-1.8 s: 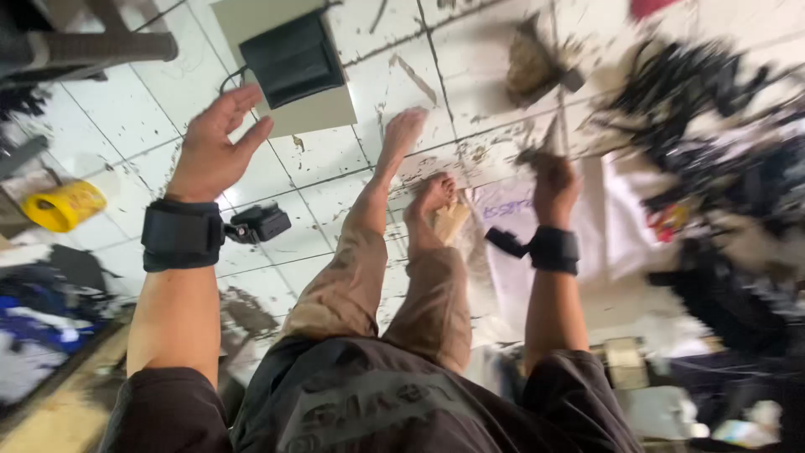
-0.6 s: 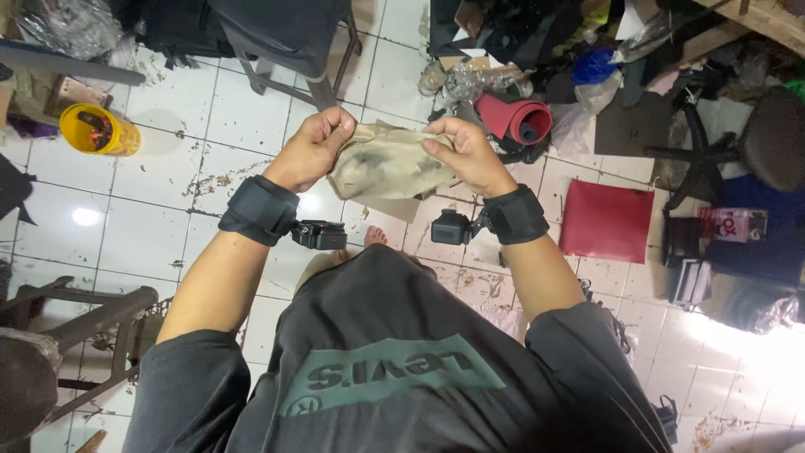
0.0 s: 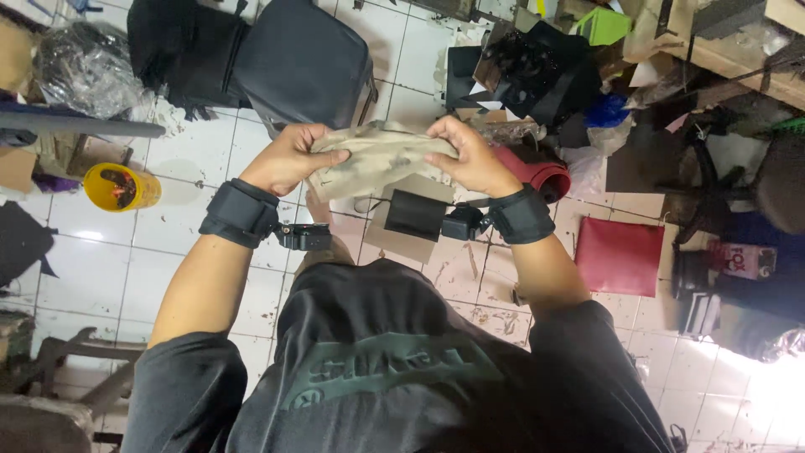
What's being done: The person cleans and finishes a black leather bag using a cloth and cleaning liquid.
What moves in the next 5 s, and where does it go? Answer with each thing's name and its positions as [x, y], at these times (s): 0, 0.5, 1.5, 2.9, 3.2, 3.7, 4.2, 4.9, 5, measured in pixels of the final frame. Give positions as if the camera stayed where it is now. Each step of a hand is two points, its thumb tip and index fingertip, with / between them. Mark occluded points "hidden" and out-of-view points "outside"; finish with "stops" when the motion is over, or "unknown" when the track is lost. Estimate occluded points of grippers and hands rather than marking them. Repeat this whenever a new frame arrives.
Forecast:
stained beige cloth: [377, 161] [403, 43] outside outside outside outside outside outside outside
left hand: [344, 152]/[346, 150] [371, 44]/[388, 49] outside outside outside outside outside outside outside
right hand: [424, 163]/[427, 144] [451, 60]/[448, 45] outside outside outside outside outside outside outside

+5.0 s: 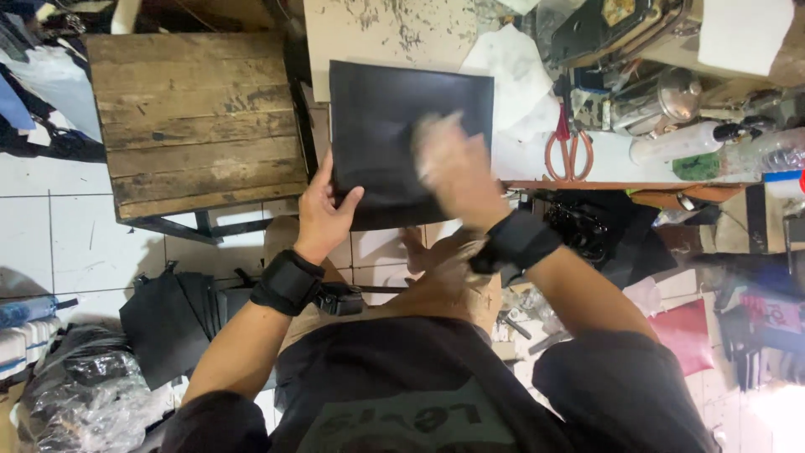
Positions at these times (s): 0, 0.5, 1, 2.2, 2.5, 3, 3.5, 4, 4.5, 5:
stained beige cloth: [438, 142] [476, 104] [325, 140] [473, 142] [480, 146] [489, 149] stops
black leather bag: [409, 143] [406, 147] [424, 140] [423, 125] [422, 129] [426, 133] [423, 139] [423, 140] [430, 138] [424, 129]
stained beige board: [390, 31] [390, 31] [390, 31] outside outside outside [289, 19] [188, 101] [201, 134] [187, 148]
crumpled clear plastic bag: hidden hidden hidden outside outside outside outside [186, 15] [211, 70] [186, 96]
left hand: [360, 191]/[331, 143] [364, 190]/[337, 140] [366, 195]/[348, 156] [323, 36]/[325, 54] [329, 48]/[321, 51] [286, 44]/[284, 52] [233, 96]/[240, 86] [146, 190]/[154, 178] [157, 200]/[163, 203] [149, 207]/[134, 246]
right hand: [432, 173]/[419, 137] [457, 141]/[469, 98] [342, 175]/[326, 143] [439, 198]/[459, 142] [454, 192]/[474, 143] [466, 193]/[486, 140] [464, 194]/[483, 141] [465, 195]/[480, 141] [476, 191]/[486, 143] [476, 187]/[483, 140]

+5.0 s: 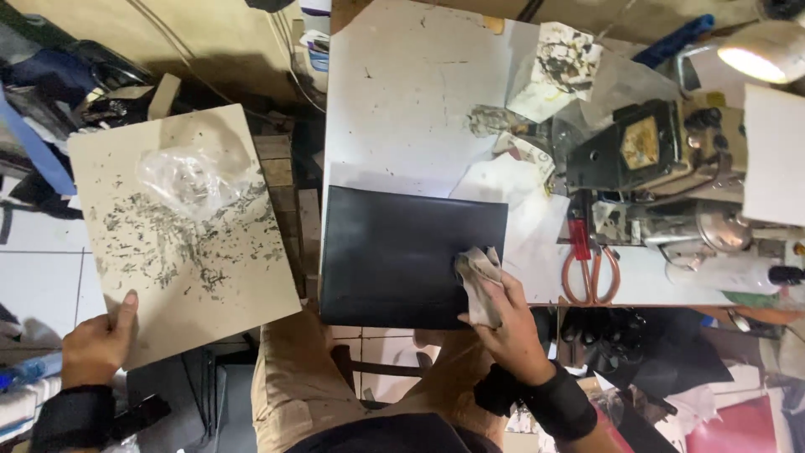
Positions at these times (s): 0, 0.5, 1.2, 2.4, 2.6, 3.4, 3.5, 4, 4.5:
stained beige cloth: [481, 282] [479, 256] [364, 277] [296, 236] [321, 177] [362, 293] [432, 288] [409, 314] [385, 315]
black leather bag: [410, 258] [403, 242] [390, 244] [380, 241] [397, 241] [383, 250] [376, 250] [389, 265] [388, 263]
stained beige board: [185, 233] [155, 256] stops
crumpled clear plastic bag: [191, 181] [165, 201] stops
left hand: [134, 301]/[118, 336] [294, 307]/[272, 274] [311, 276]/[308, 295] [315, 295]/[310, 304] [320, 288]/[309, 302] [310, 292]/[304, 311] [306, 294]/[315, 302] [271, 293]/[328, 287] [309, 294]/[320, 275]
right hand: [468, 317]/[476, 271] [465, 289]/[477, 245] [363, 316]/[350, 284] [295, 276]/[266, 248] [308, 202]/[296, 164] [357, 329]/[345, 294] [417, 315]/[419, 279] [405, 350]/[385, 317] [396, 352]/[365, 329]

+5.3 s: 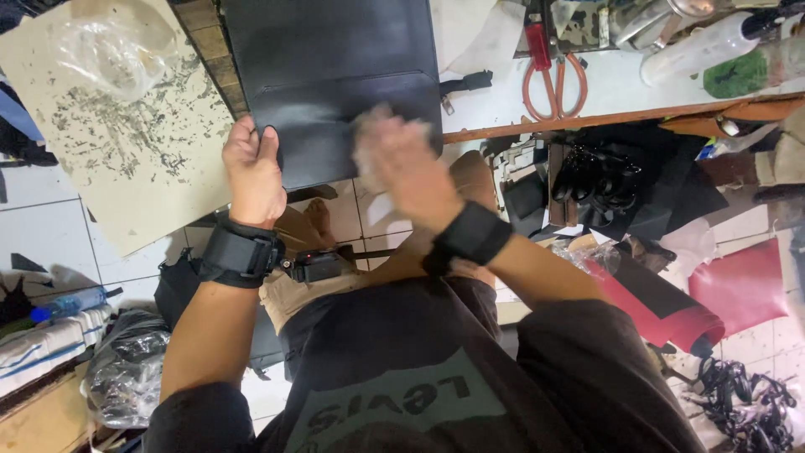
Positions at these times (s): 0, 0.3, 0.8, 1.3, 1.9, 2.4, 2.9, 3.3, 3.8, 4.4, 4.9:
stained beige cloth: [385, 141] [430, 108] [439, 119] [346, 105] [384, 136] [300, 143] [290, 98] [303, 92] [278, 92] outside [402, 112]
black leather bag: [340, 76] [333, 73] [337, 73] [351, 79] [346, 81] [351, 79] [358, 79] [351, 74] [353, 64] [326, 81] [351, 94]
left hand: [275, 128]/[273, 109] [271, 128]/[261, 112] [271, 127]/[265, 109] [270, 125]/[279, 112] [302, 140]/[278, 113] [246, 125]/[278, 108] [307, 143]/[285, 110] [304, 143]/[280, 107] [314, 149]/[294, 127] [299, 156]/[263, 125] [296, 152]/[267, 121]
right hand: [391, 168]/[375, 131] [417, 128]/[429, 85] [416, 144]/[429, 102] [332, 147]/[325, 101] [392, 164]/[391, 125] [292, 192]/[272, 154] [304, 139]/[275, 102] [312, 128]/[282, 107] [305, 125]/[269, 105] [396, 24]/outside [402, 150]/[396, 108]

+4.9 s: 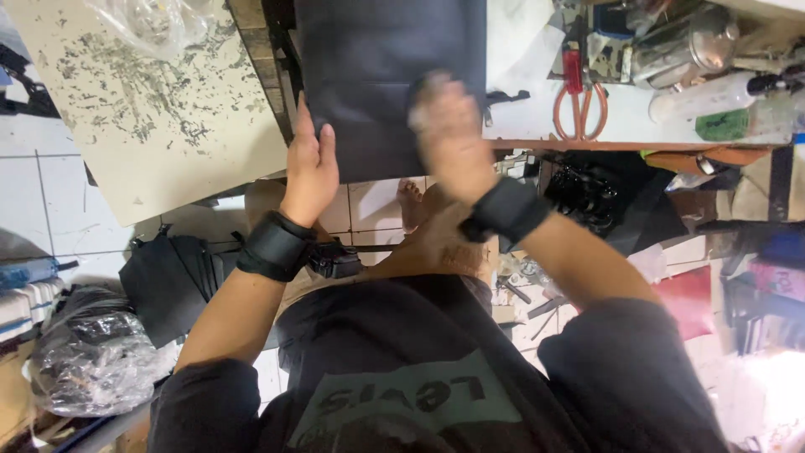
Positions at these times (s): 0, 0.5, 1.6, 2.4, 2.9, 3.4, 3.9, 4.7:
stained beige cloth: [435, 101] [480, 128] [436, 153] [403, 176] [404, 181] [400, 177] [497, 70] [513, 40]
black leather bag: [391, 76] [391, 95] [383, 91] [401, 96] [402, 100] [396, 94] [407, 71] [429, 54]
left hand: [328, 127]/[301, 92] [326, 126]/[299, 84] [313, 123]/[301, 93] [370, 159]/[380, 157] [365, 157]/[375, 153] [361, 158]/[371, 160] [391, 169]/[392, 157] [402, 146]/[410, 148]
right hand: [429, 139]/[430, 96] [478, 163]/[477, 120] [441, 185]/[418, 159] [424, 198]/[402, 174] [429, 198]/[407, 176] [420, 189]/[405, 168] [514, 97]/[542, 35] [587, 74]/[592, 66]

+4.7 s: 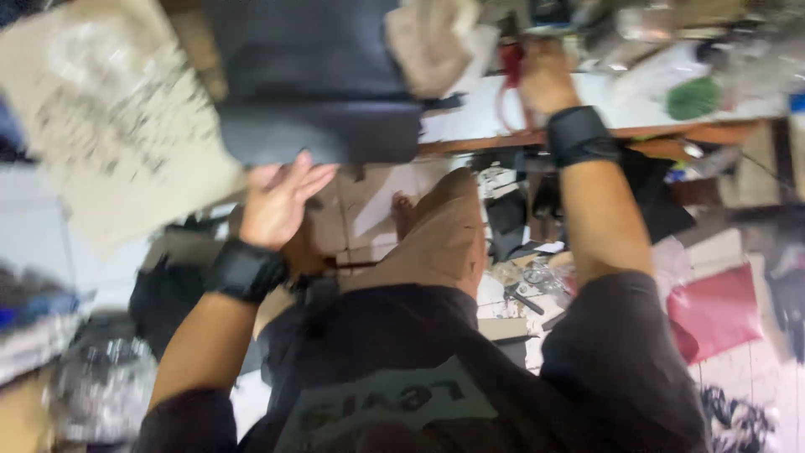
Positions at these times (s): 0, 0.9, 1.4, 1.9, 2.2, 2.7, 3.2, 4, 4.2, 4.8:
black leather bag: [312, 69] [304, 93] [304, 82] [299, 93] [294, 94] [299, 99] [295, 100] [300, 106] [301, 105] [270, 100]
small grey-white rubbing pad: hidden hidden [527, 48] [392, 133] [314, 161] [301, 169] [331, 158] [302, 176] [301, 180] [464, 28]
left hand: [303, 160]/[314, 161] [294, 156]/[306, 167] [294, 157]/[309, 174] [290, 152]/[306, 156] [288, 154]/[300, 156] [289, 158]/[301, 163] [287, 164]/[300, 177] [285, 175]/[301, 183] [287, 178]/[302, 180] [235, 156]/[205, 133]
right hand: [526, 71]/[530, 62] [534, 60]/[531, 55] [533, 58]/[529, 50] [404, 124]/[396, 117] [326, 158]/[326, 153] [314, 167]/[316, 164] [349, 165]/[347, 163] [324, 195]/[303, 177] [323, 195]/[301, 177] [463, 64]/[465, 26]

